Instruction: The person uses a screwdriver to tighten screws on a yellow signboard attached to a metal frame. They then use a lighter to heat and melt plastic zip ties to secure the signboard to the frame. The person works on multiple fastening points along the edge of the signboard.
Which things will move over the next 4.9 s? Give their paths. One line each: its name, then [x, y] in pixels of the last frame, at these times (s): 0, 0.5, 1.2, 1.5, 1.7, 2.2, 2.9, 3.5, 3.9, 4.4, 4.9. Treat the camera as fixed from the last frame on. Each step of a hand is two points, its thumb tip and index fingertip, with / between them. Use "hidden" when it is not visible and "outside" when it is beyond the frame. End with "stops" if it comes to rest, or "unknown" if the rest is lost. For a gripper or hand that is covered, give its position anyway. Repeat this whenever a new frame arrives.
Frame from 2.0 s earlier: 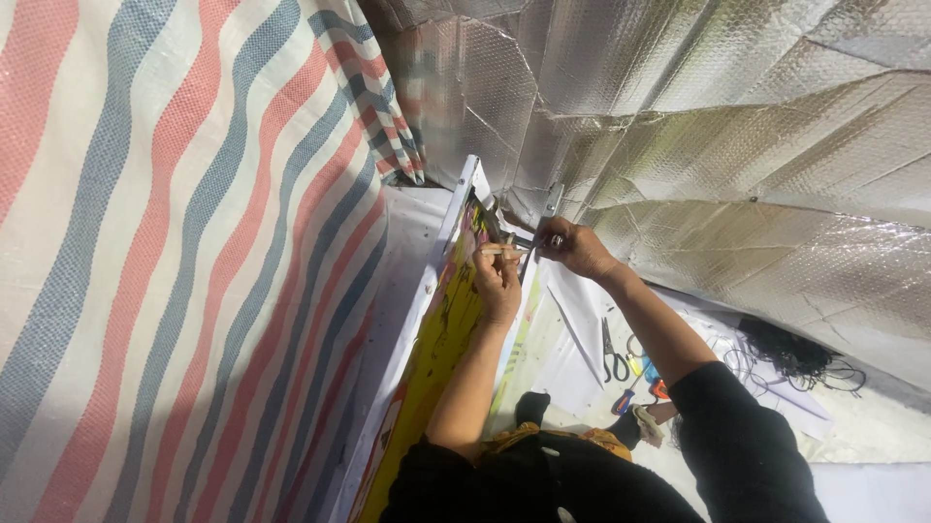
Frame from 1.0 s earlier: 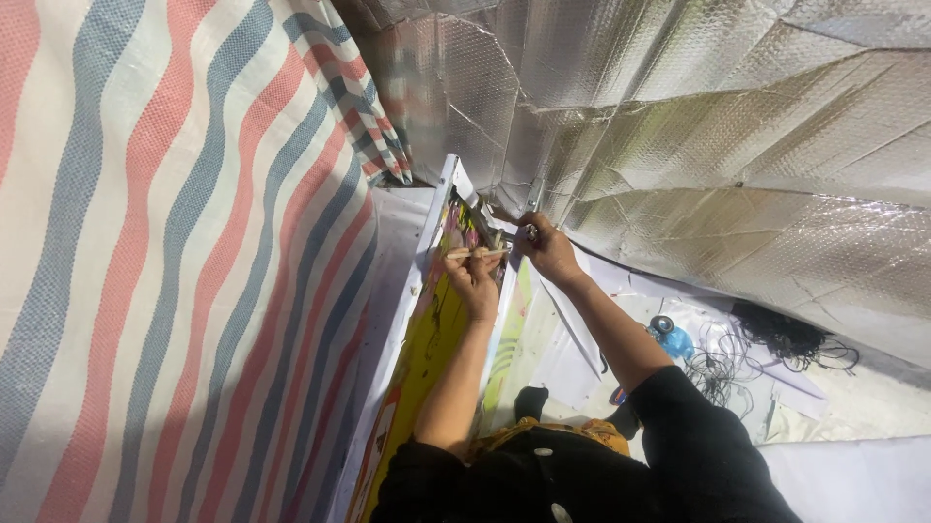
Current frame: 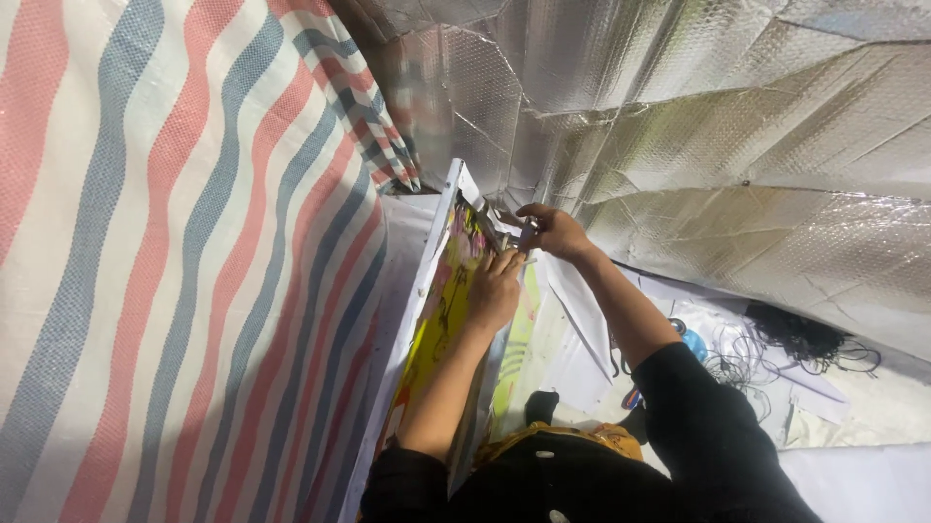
translucent white glue stick: [493, 253] [490, 253] hidden hidden hidden [472, 329] hidden hidden hidden hidden hidden
white banner with pale green print: [529, 337] [526, 337] [528, 343] [529, 346] [531, 348] [526, 353] [526, 349] [528, 344] [532, 341] [532, 314] [521, 299]
left hand: [509, 273]/[521, 259] [513, 281]/[519, 252] [511, 282]/[519, 260] [512, 284]/[522, 263] [501, 280]/[511, 265] [473, 340]/[474, 326] [511, 318]/[502, 309] [507, 318]/[499, 312] [506, 318]/[500, 305] [506, 330]/[511, 301] [508, 325]/[500, 309]
right hand: [520, 242]/[518, 213] [518, 223]/[516, 208] [520, 243]/[515, 220] [519, 237]/[518, 223] [519, 232]/[519, 222] [522, 251]/[520, 225] [530, 247]/[523, 233] [526, 250]/[524, 235] [525, 247]/[522, 235] stops

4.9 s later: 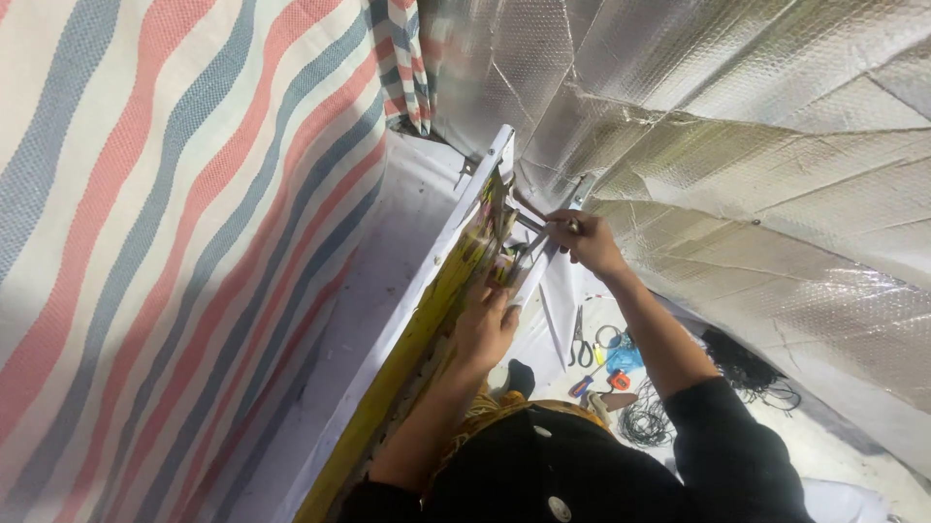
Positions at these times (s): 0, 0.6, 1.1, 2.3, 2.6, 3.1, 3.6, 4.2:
small metallic lighter: [573, 227] [596, 234] [595, 237] [590, 243] [599, 240] [603, 245] [604, 262] [583, 268]
white banner with pale green print: [534, 288] [535, 290] [537, 288] [572, 297] [575, 301] [542, 303] [535, 322] [535, 322]
left hand: [513, 309]/[508, 292] [529, 313]/[528, 317] [526, 313]/[527, 309] [508, 231]/[524, 244] [502, 246]/[525, 239] [500, 249]/[521, 236] [500, 250]/[529, 249] [497, 251]/[529, 252]
right hand: [553, 229]/[549, 218] [562, 242]/[562, 226] [560, 250]/[565, 229] [563, 235]/[559, 247] [575, 225]/[564, 244] [578, 233]/[565, 235] [594, 272]/[596, 264] [576, 259]/[566, 277]

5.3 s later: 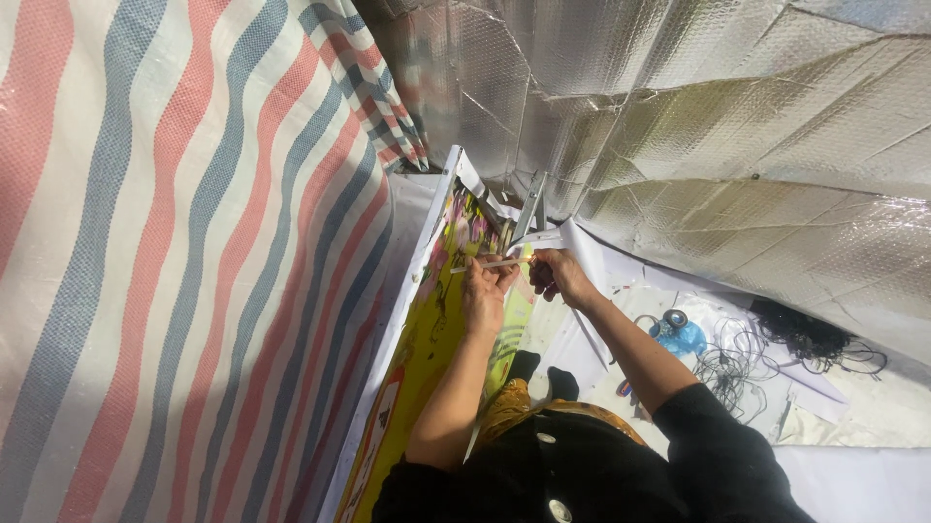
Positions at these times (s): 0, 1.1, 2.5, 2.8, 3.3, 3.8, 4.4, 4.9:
translucent white glue stick: [487, 266] [490, 265] [483, 266] [483, 265] [481, 260] [473, 259] [473, 215] [480, 210]
small metallic lighter: [540, 264] [540, 265] [567, 208] [560, 204] [564, 202] [556, 194] [556, 193] [543, 192]
white banner with pale green print: [521, 323] [521, 323] [527, 293] [526, 291] [526, 286] [519, 283] [509, 271] [511, 282]
left hand: [464, 259]/[497, 259] [465, 259]/[496, 259] [463, 260]/[496, 258] [461, 260]/[493, 257] [458, 257]/[490, 253] [452, 256]/[483, 251] [466, 203]/[486, 210] [491, 203]/[495, 210]
right hand: [532, 255]/[530, 270] [534, 254]/[530, 272] [536, 224]/[537, 216] [532, 222]/[541, 216] [529, 217]/[538, 211] [526, 213]/[530, 206] [524, 211]/[530, 205] [516, 209]/[526, 204]

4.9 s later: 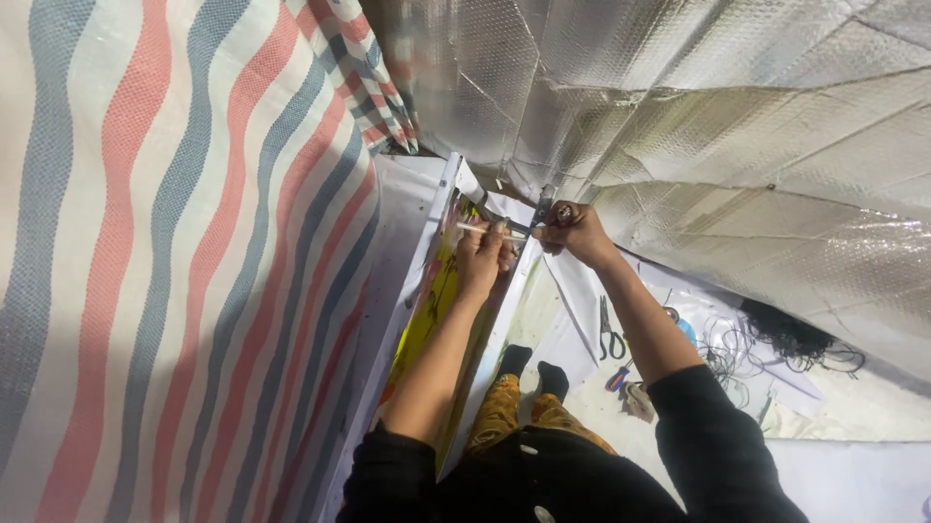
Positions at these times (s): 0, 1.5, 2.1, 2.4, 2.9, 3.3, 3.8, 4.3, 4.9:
translucent white glue stick: [492, 232] [482, 254] [472, 256] [480, 268] [486, 270] [467, 286] [463, 325] [405, 410] outside
small metallic lighter: [563, 215] [556, 218] [558, 222] [553, 223] [560, 228] [570, 238] [548, 307] [590, 291] [538, 435]
white banner with pale green print: [524, 312] [532, 316] [535, 319] [526, 327] [531, 336] [528, 348] [527, 358] [507, 388] [507, 388]
left hand: [505, 226]/[509, 233] [495, 235]/[498, 249] [483, 243]/[487, 255] [489, 255]/[494, 269] [498, 261]/[499, 265] [472, 271]/[483, 290] [470, 315]/[476, 326] [421, 397]/[425, 405] outside
right hand: [532, 232]/[543, 226] [528, 234]/[540, 228] [522, 243]/[536, 235] [529, 226]/[539, 229] [535, 231]/[545, 236] [573, 240]/[565, 238] [535, 298]/[528, 275] [566, 295]/[561, 281] [509, 429]/[504, 427]

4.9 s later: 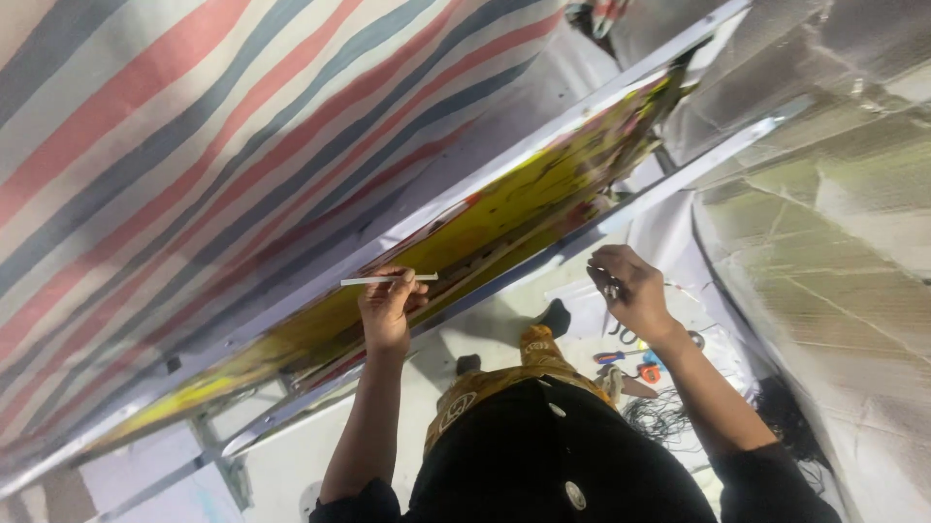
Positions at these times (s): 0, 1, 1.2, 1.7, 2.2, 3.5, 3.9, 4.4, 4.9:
translucent white glue stick: [390, 279] [393, 320] [417, 300] [431, 291] [427, 289] [450, 269] stops
small metallic lighter: [611, 289] [519, 302] [529, 288] [522, 282] [513, 275] [554, 245] [521, 294] [522, 270] [544, 242]
white banner with pale green print: [502, 288] [341, 393] [353, 376] [447, 319] [453, 314] [470, 311] stops
left hand: [410, 272]/[407, 272] [404, 343]/[401, 335] [427, 328]/[428, 315] [447, 315]/[441, 311] [442, 310]/[435, 314] [460, 290]/[460, 289] [459, 287]/[460, 287] [454, 291]/[457, 291] [456, 286]/[461, 281]
right hand: [587, 269]/[586, 263] [520, 295]/[496, 271] [535, 286]/[511, 265] [519, 276]/[507, 266] [500, 270]/[496, 266] [521, 246]/[524, 234] [514, 286]/[506, 264] [498, 267]/[504, 254] [508, 247]/[510, 233]

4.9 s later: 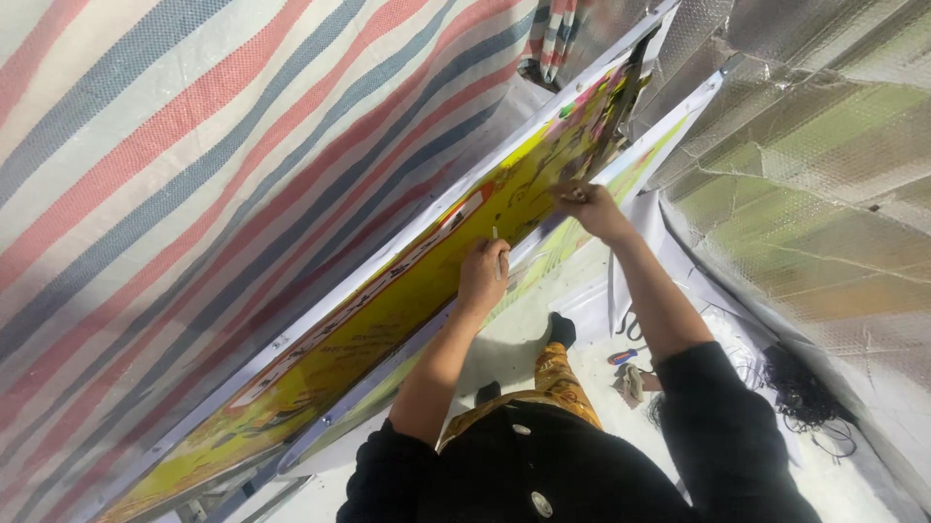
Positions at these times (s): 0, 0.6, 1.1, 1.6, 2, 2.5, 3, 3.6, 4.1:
translucent white glue stick: [495, 235] [493, 234] [516, 243] [509, 226] [513, 224] [509, 220] [516, 227] [491, 252] [490, 257]
small metallic lighter: [577, 195] [551, 258] [568, 239] [585, 225] [582, 211] [565, 230] [580, 218] [553, 232] [547, 251]
white banner with pale green print: [524, 270] [523, 288] [533, 275] [539, 258] [538, 262] [537, 263] [538, 268] [521, 282] [521, 282]
left hand: [503, 252]/[506, 248] [504, 253]/[508, 248] [521, 245]/[519, 242] [520, 245]/[522, 240] [522, 244]/[525, 236] [520, 245]/[521, 234] [520, 246]/[525, 237] [494, 240]/[503, 248] [503, 247]/[502, 252]
right hand: [546, 207]/[544, 195] [541, 251]/[534, 228] [551, 233]/[544, 213] [568, 221]/[571, 194] [571, 208]/[572, 197] [556, 227]/[550, 215] [554, 223]/[561, 209] [539, 237]/[539, 237] [546, 229]/[536, 251]

